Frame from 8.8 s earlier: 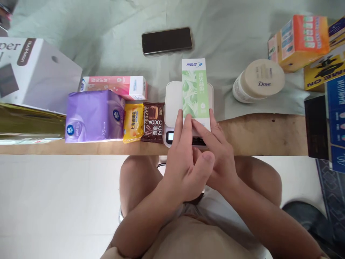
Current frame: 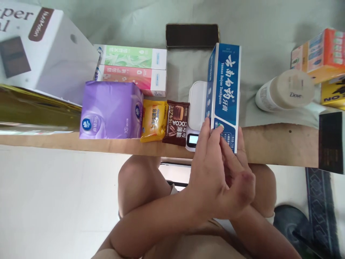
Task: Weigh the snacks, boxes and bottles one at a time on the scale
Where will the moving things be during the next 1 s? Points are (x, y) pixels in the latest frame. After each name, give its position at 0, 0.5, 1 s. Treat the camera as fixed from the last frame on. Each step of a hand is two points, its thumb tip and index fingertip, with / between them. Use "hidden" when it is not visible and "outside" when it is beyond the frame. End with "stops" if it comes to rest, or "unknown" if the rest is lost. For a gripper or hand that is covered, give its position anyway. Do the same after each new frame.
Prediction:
left hand: (249, 173)/(225, 126) (270, 221)/(236, 208) (280, 246)/(243, 237)

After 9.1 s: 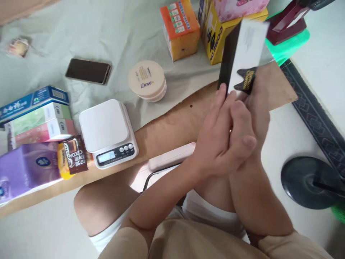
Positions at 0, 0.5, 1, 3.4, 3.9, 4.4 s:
silver and black bamboo charcoal toothpaste box: (243, 65) (19, 141) (76, 137) outside outside outside
left hand: (248, 139)/(245, 97) outside/(34, 154) unknown

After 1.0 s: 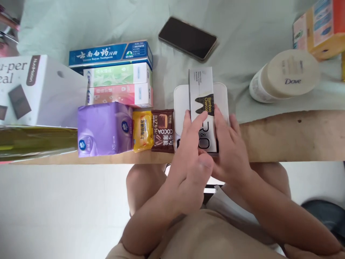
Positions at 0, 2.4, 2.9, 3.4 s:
silver and black bamboo charcoal toothpaste box: (203, 109) (155, 104) (86, 63) (89, 70)
right hand: (196, 150)/(215, 105) (170, 180)/(183, 134) (81, 84)/(83, 66) (99, 96)/(110, 95)

